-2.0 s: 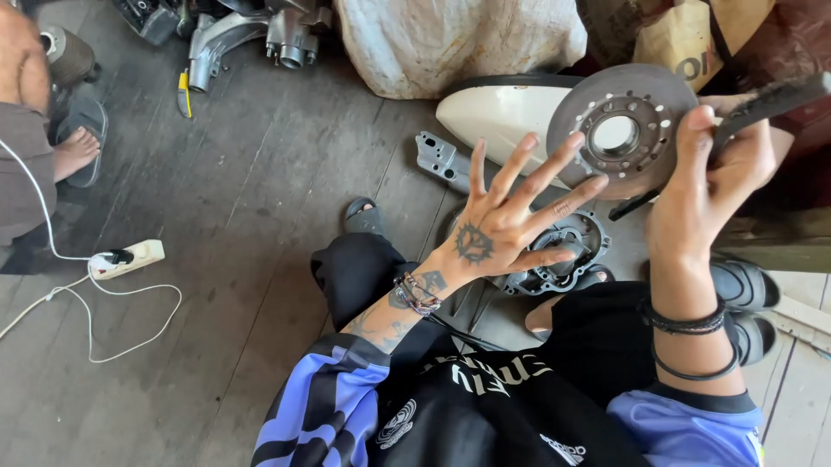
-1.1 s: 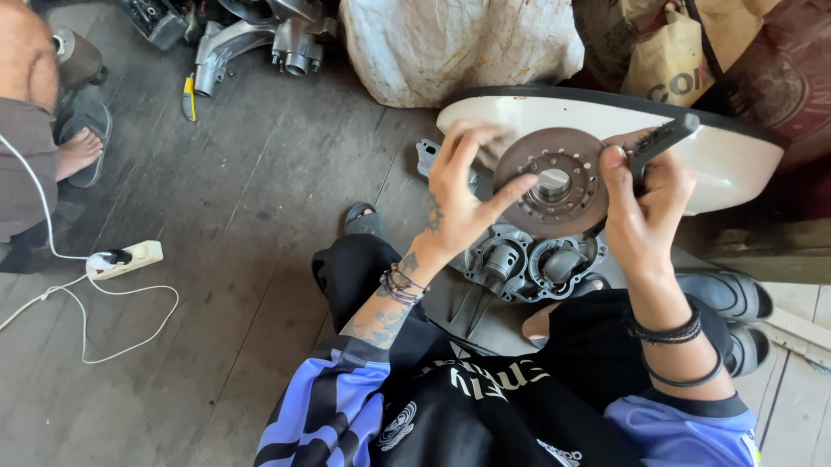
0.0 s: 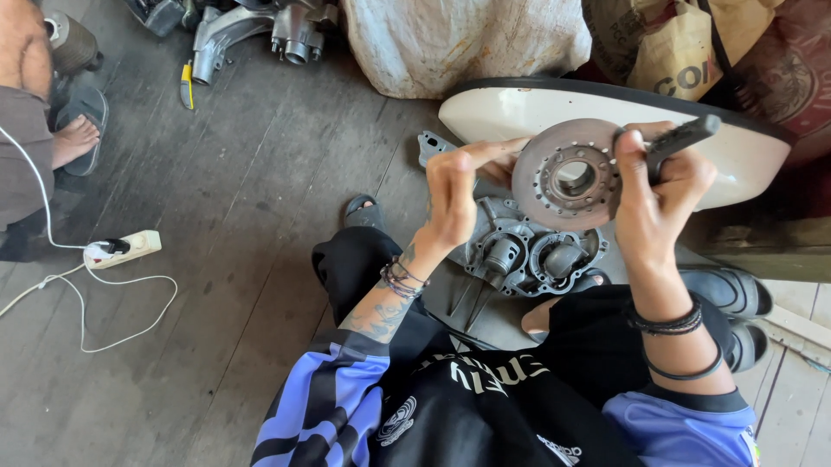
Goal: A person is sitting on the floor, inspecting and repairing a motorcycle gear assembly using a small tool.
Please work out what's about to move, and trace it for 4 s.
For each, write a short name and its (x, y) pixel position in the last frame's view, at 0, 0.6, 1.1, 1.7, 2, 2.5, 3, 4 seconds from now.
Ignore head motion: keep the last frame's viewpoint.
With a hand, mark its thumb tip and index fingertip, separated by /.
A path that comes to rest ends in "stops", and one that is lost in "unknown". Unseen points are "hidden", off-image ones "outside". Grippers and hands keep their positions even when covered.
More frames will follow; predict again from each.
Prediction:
metal disc with gear hub: (573, 175) (589, 175) (590, 175) (591, 174) (591, 173) (582, 174) (564, 167) (497, 136)
small dark cleaning brush: (665, 147) (687, 152) (692, 153) (695, 154) (697, 153) (649, 177) (610, 166) (593, 218)
left hand: (462, 157)/(526, 143) (524, 157)/(511, 144) (512, 147)/(508, 135) (471, 149)/(521, 162) (523, 154)/(524, 145) (581, 232)/(584, 166) (587, 224)/(569, 194) (460, 141)/(502, 138)
right hand: (628, 126)/(618, 160) (648, 126)/(638, 159) (650, 127)/(639, 160) (652, 127)/(642, 162) (654, 129)/(644, 158) (622, 142)/(624, 156) (593, 135)/(600, 150) (531, 208)/(551, 183)

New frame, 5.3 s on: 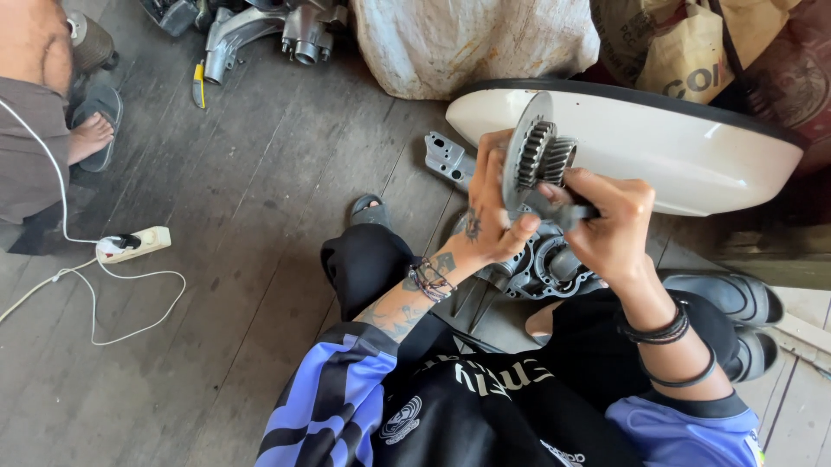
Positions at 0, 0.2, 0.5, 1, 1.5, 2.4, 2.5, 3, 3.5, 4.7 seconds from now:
metal disc with gear hub: (536, 156) (523, 155) (495, 150) (505, 161) (508, 164) (491, 149) (497, 150) (496, 146) (515, 161) (504, 167)
small dark cleaning brush: (578, 211) (608, 193) (587, 184) (597, 202) (595, 211) (608, 175) (612, 163) (590, 191) (585, 206) (583, 198)
left hand: (535, 225)/(534, 157) (466, 152)/(498, 99) (465, 157)/(516, 99) (507, 185)/(531, 116) (516, 185)/(532, 119) (481, 141)/(501, 101) (484, 147)/(508, 104) (483, 139)/(510, 99) (527, 173)/(536, 118) (531, 193)/(529, 115)
right hand: (550, 187)/(558, 201) (540, 193)/(541, 194) (535, 203)/(585, 157) (548, 189)/(555, 182) (546, 194)/(553, 195) (596, 143)/(592, 179) (584, 143)/(596, 158) (565, 181)/(564, 172) (546, 191)/(554, 185) (546, 191)/(558, 198)

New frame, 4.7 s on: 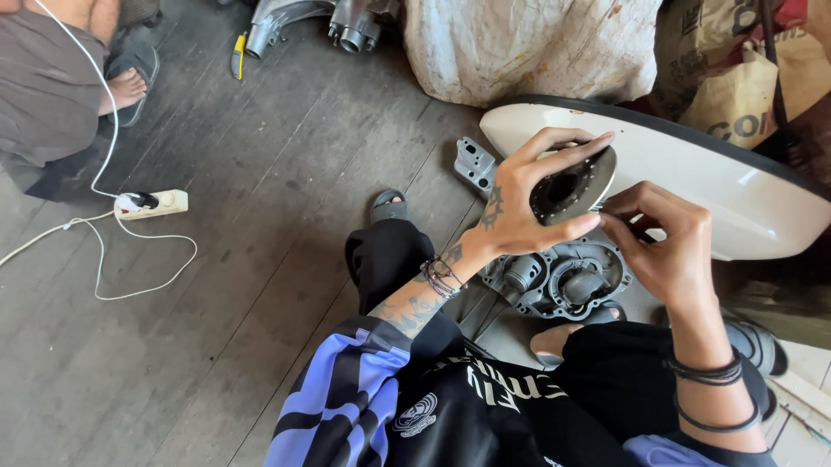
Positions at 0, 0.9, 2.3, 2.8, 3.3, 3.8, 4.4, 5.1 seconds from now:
metal disc with gear hub: (571, 184) (522, 143) (547, 167) (543, 160) (571, 179) (626, 154) (558, 159) (556, 169)
small dark cleaning brush: (636, 226) (685, 209) (605, 268) (649, 245) (615, 242) (678, 252) (690, 222) (646, 219)
left hand: (597, 214)/(608, 136) (474, 113)/(558, 107) (521, 161)/(570, 120) (504, 145)/(582, 109) (551, 177)/(600, 128) (595, 231)/(617, 166) (575, 182)/(542, 119) (583, 170)/(546, 115)
right hand: (598, 213)/(610, 222) (663, 198)/(684, 192) (567, 248)/(573, 242) (598, 211)/(623, 179) (554, 215)/(598, 177) (602, 193)/(663, 193) (621, 200)/(661, 165) (614, 205)/(623, 202)

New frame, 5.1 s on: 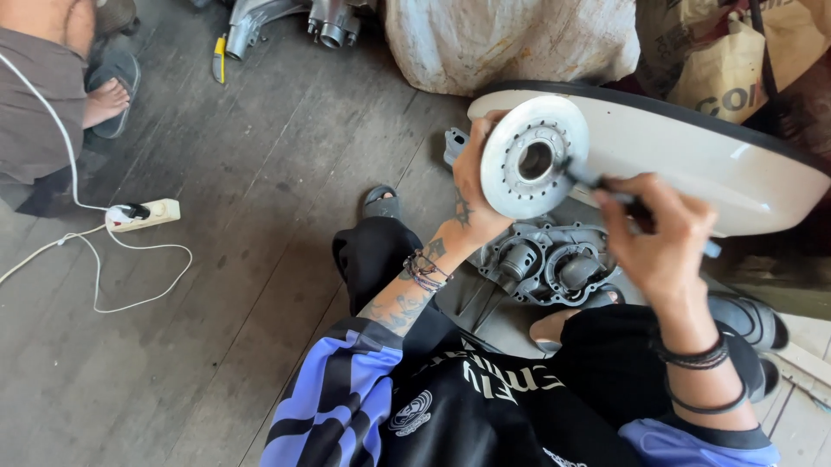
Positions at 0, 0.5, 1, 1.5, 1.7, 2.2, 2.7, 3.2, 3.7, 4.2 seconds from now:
metal disc with gear hub: (535, 158) (537, 155) (535, 149) (531, 151) (535, 151) (526, 147) (531, 151) (538, 156) (540, 157) (555, 175)
small dark cleaning brush: (631, 204) (605, 227) (623, 206) (598, 225) (636, 203) (610, 224) (626, 214) (578, 223) (584, 228) (590, 233)
left hand: (562, 157)/(521, 103) (561, 149)/(514, 100) (556, 141)/(508, 100) (554, 137)/(507, 101) (554, 136)/(507, 101) (552, 136)/(510, 104) (545, 141)/(510, 109) (545, 148)/(522, 126) (554, 151)/(529, 137) (572, 179)/(544, 161)
right hand: (599, 191)/(607, 187) (567, 212)/(580, 208) (589, 195)/(600, 188) (562, 216)/(575, 215) (604, 187)/(614, 182) (573, 210)/(576, 211) (588, 197)/(591, 200) (537, 211)/(545, 212) (546, 210)/(553, 213) (553, 218)/(560, 219)

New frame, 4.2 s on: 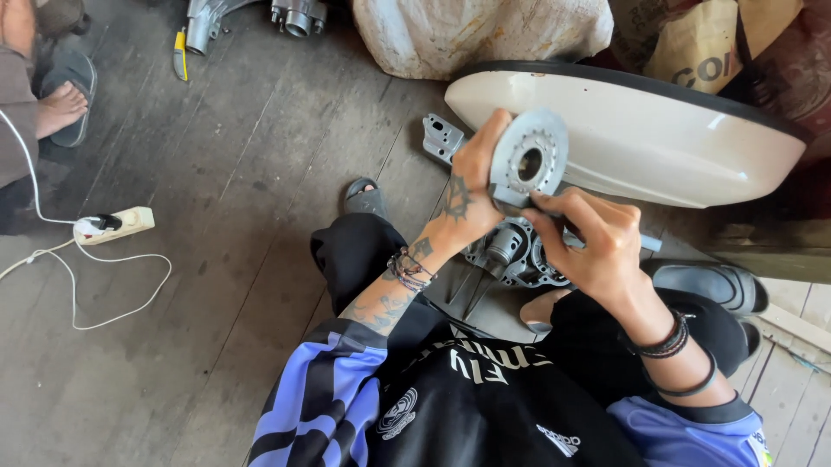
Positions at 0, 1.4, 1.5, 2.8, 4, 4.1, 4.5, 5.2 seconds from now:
metal disc with gear hub: (530, 162) (545, 175) (544, 175) (542, 184) (536, 202) (532, 193) (528, 159) (491, 136)
small dark cleaning brush: (569, 219) (645, 151) (653, 147) (623, 145) (627, 145) (588, 171) (590, 170) (606, 161)
left hand: (547, 166)/(518, 148) (573, 188)/(535, 151) (570, 186)/(541, 138) (567, 194)/(544, 159) (549, 204)/(561, 170) (552, 205)/(537, 174) (552, 197)/(517, 149) (518, 154)/(479, 124)
right hand: (531, 206)/(538, 207) (601, 147)/(611, 145) (602, 143)/(618, 141) (544, 172)/(582, 151) (529, 191)/(561, 167) (505, 222)/(539, 201) (506, 213)/(540, 195) (526, 181)/(565, 170)

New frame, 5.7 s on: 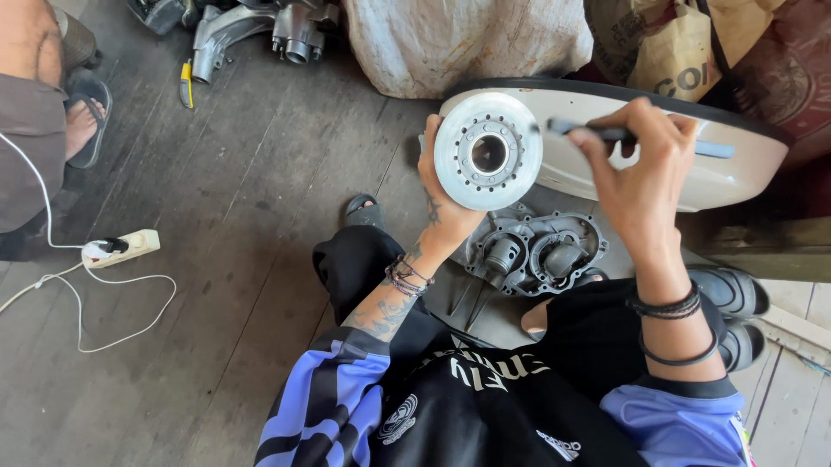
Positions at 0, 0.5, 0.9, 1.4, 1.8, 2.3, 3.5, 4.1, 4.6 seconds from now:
metal disc with gear hub: (488, 152) (501, 149) (534, 163) (489, 155) (495, 162) (482, 159) (497, 168) (477, 156) (499, 166)
small dark cleaning brush: (630, 137) (594, 153) (634, 142) (593, 123) (576, 150) (554, 164) (560, 152) (552, 158) (559, 140)
left hand: (522, 151)/(488, 112) (534, 146)/(502, 95) (478, 141)/(530, 127) (434, 157)/(462, 127) (476, 174)/(508, 110) (459, 175)/(492, 115) (474, 177)/(508, 122) (462, 155)/(478, 98) (476, 174)/(516, 130)
right hand: (564, 128)/(599, 134) (545, 148)/(546, 143) (588, 136)/(584, 131) (613, 123)/(583, 106) (561, 138)/(572, 139) (539, 154)/(547, 158) (557, 145)/(562, 146) (535, 149)/(544, 149) (560, 135)/(563, 136)

